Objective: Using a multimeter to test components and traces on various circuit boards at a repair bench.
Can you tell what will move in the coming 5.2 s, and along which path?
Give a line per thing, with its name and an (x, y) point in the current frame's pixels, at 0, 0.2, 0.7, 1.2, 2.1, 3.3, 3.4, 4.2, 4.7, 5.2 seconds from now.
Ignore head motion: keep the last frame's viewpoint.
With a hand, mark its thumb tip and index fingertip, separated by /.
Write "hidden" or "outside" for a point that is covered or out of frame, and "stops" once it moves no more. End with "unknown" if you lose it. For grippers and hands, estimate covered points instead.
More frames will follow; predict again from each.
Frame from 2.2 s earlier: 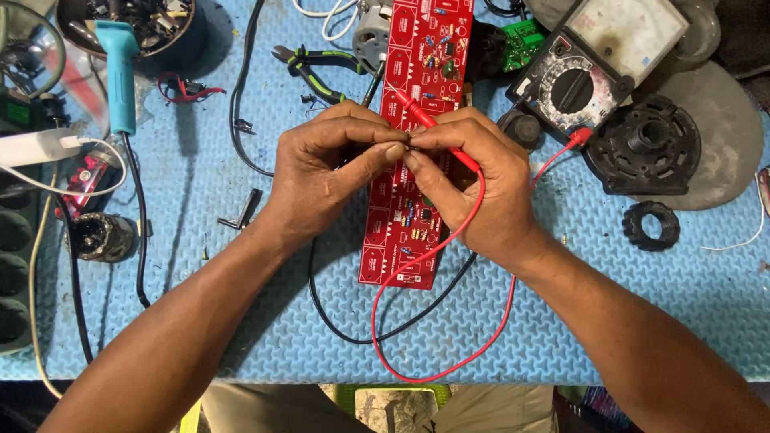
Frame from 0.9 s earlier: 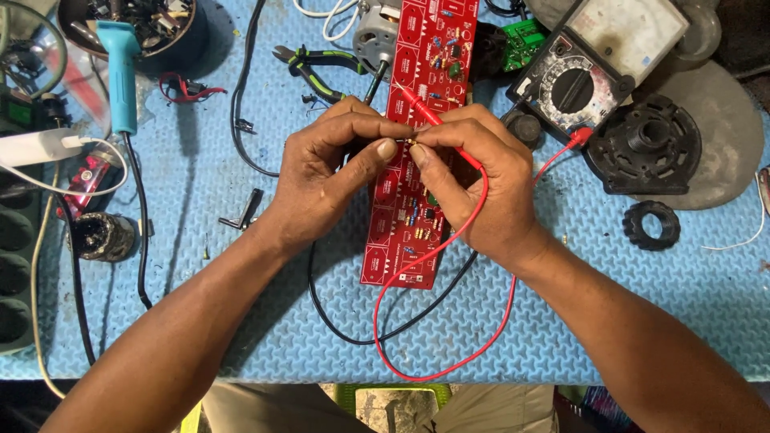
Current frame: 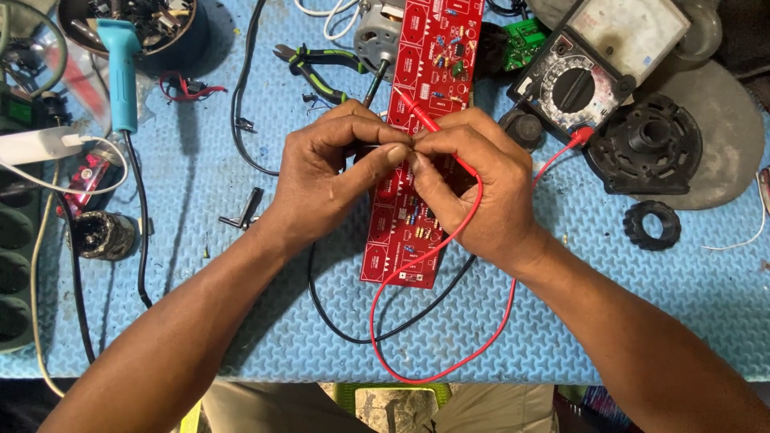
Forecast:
red multimeter probe: (439, 132) (441, 133) (439, 135) (437, 137) (445, 134) (454, 126) (453, 127) (445, 131) (443, 136) (442, 140)
long red circuit board: (421, 130) (424, 130) (446, 135) stops
tiny electronic component: (410, 147) (410, 144) (411, 145) (409, 147) (412, 145) (430, 136) (429, 138) (412, 139) stops
right hand: (415, 153)/(417, 148) (417, 150)/(420, 147) (418, 153)/(418, 149) (418, 155)/(416, 153) (422, 149)/(420, 144) (434, 147)/(435, 138) (432, 149)/(433, 139) (419, 145)/(421, 141) (420, 147)/(419, 148) (418, 153)/(416, 153)

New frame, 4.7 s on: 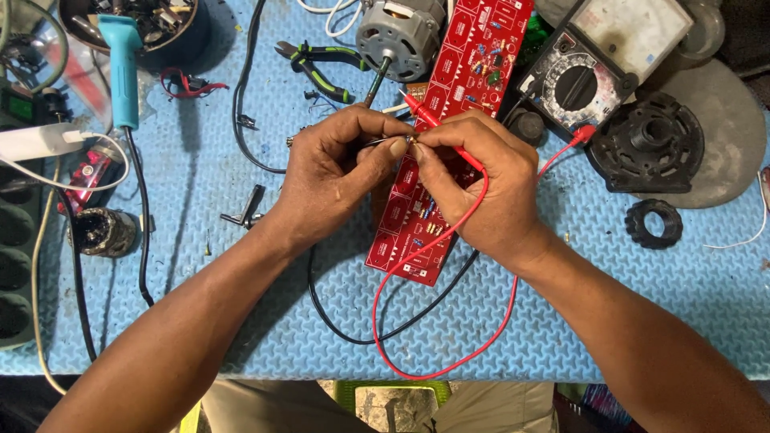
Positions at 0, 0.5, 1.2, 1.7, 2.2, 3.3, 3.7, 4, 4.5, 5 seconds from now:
red multimeter probe: (445, 132) (444, 137) (443, 132) (449, 133) (455, 140) (455, 168) stops
tiny electronic component: (411, 138) (414, 141) (408, 138) (387, 113) (388, 112) (396, 127) stops
left hand: (401, 143)/(409, 137) (406, 147)/(405, 140) (397, 138)/(399, 142) (379, 116)/(384, 120) (377, 112)/(385, 117) (385, 121)/(388, 131) (385, 121)/(387, 128) (386, 122)/(389, 130) (388, 122)/(388, 131) (391, 129)/(391, 133)
right hand: (422, 144)/(421, 144) (420, 150)/(418, 150) (420, 146)/(418, 141) (433, 134)/(424, 111) (442, 141)/(433, 128) (418, 151)/(413, 133) (427, 155)/(415, 145) (420, 152)/(415, 143) (418, 152)/(410, 142) (414, 149)/(409, 143)

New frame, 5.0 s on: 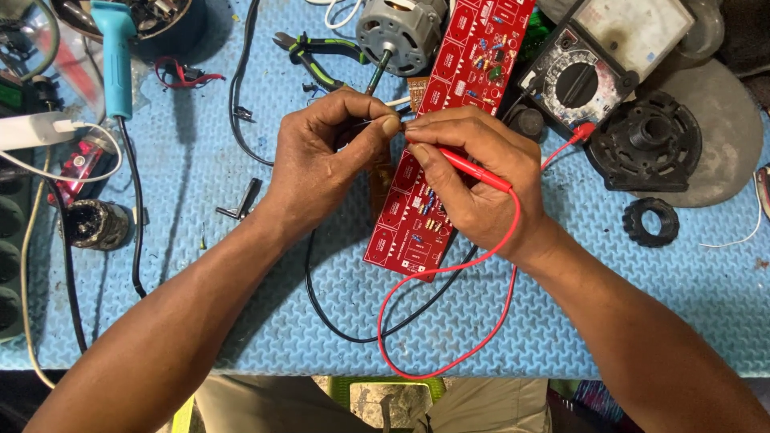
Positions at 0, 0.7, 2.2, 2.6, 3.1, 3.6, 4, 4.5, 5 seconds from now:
right hand: (416, 144)/(410, 137) (426, 134)/(417, 122) (419, 142)/(414, 133) (419, 145)/(413, 135) (422, 140)/(416, 132) (428, 134)/(419, 124) (424, 139)/(416, 127) (417, 144)/(411, 138) (418, 145)/(413, 135)

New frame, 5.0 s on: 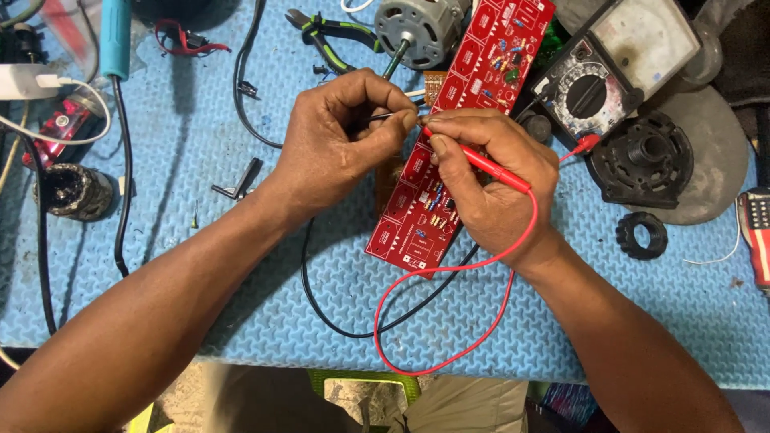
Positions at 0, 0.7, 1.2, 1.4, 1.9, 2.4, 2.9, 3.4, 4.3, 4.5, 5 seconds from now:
red multimeter probe: (479, 160) (478, 163) (476, 163) (477, 164) (480, 164) (482, 162) (487, 154) (492, 151) (488, 143) (484, 142) (519, 116)
left hand: (410, 116)/(407, 121) (411, 116)/(408, 117) (410, 116)/(407, 120) (411, 114)/(407, 121) (417, 114)/(413, 121) (410, 113)/(407, 117) (411, 106)/(408, 117) (409, 102)/(407, 113) (418, 120)/(418, 129) (410, 117)/(404, 125) (334, 148)/(337, 153)
right hand: (439, 136)/(434, 126) (434, 138)/(434, 129) (433, 139)/(431, 131) (434, 139)/(432, 132) (438, 138)/(436, 131) (440, 135)/(436, 126) (451, 134)/(440, 118) (453, 134)/(445, 118) (428, 139)/(443, 124) (429, 137)/(438, 121) (476, 97)/(472, 92)

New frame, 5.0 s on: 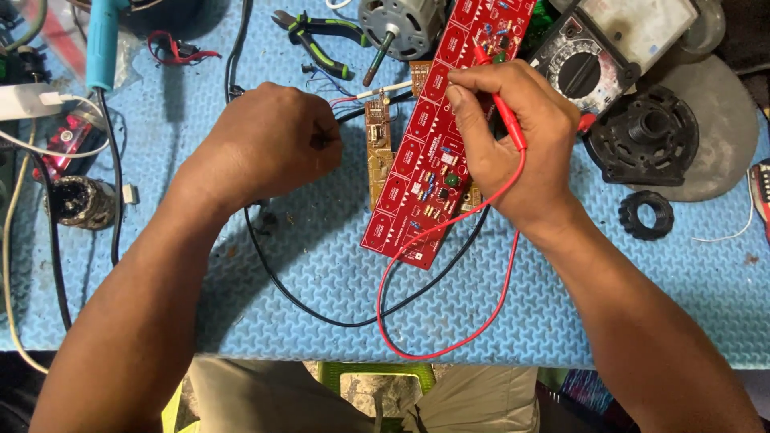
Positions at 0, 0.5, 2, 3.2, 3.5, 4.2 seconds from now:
red multimeter probe: (500, 101) (542, 71) (522, 86) (479, 134) (470, 139) (491, 128)
black multimeter lead: (337, 322) (343, 318) (343, 326) (346, 335) (345, 337) (350, 339)
tiny electronic component: hidden hidden hidden (412, 133) (411, 132) (427, 119)
left hand: (325, 146)/(329, 152) (369, 98)/(365, 79) (285, 146)/(291, 160) (410, 132)/(403, 144) (413, 133)/(410, 144) (397, 128)/(399, 116)
right hand: (456, 86)/(451, 81) (514, 55)/(504, 43) (491, 75)/(481, 68) (414, 141)/(425, 123) (416, 141)/(417, 123) (429, 124)/(440, 113)

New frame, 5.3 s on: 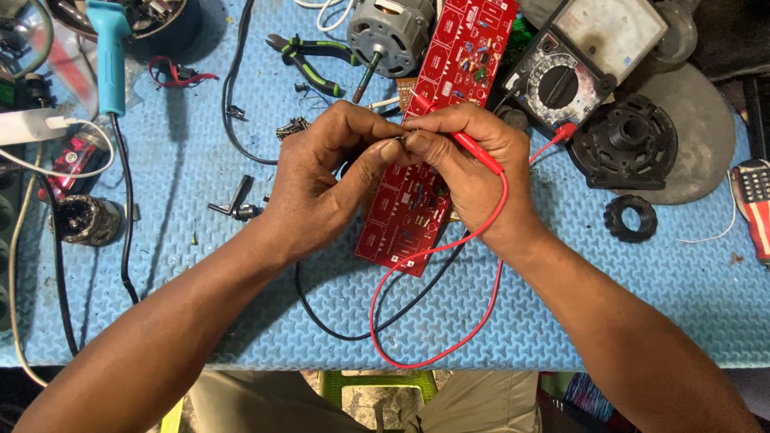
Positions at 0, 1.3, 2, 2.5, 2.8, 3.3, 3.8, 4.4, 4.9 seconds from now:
red multimeter probe: (460, 135) (459, 145) (452, 148) (467, 151) (461, 152) (448, 156) stops
tiny electronic component: (404, 137) (409, 142) (396, 145) (383, 123) stops
left hand: (390, 148)/(394, 142) (397, 149)/(402, 140) (385, 145)/(387, 146) (371, 125)/(371, 127) (370, 121)/(370, 122) stops
right hand: (412, 138)/(412, 125) (404, 155)/(413, 141) (395, 159)/(407, 148) (441, 143)/(420, 105) (434, 143)/(426, 112) (420, 150)/(416, 126) stops

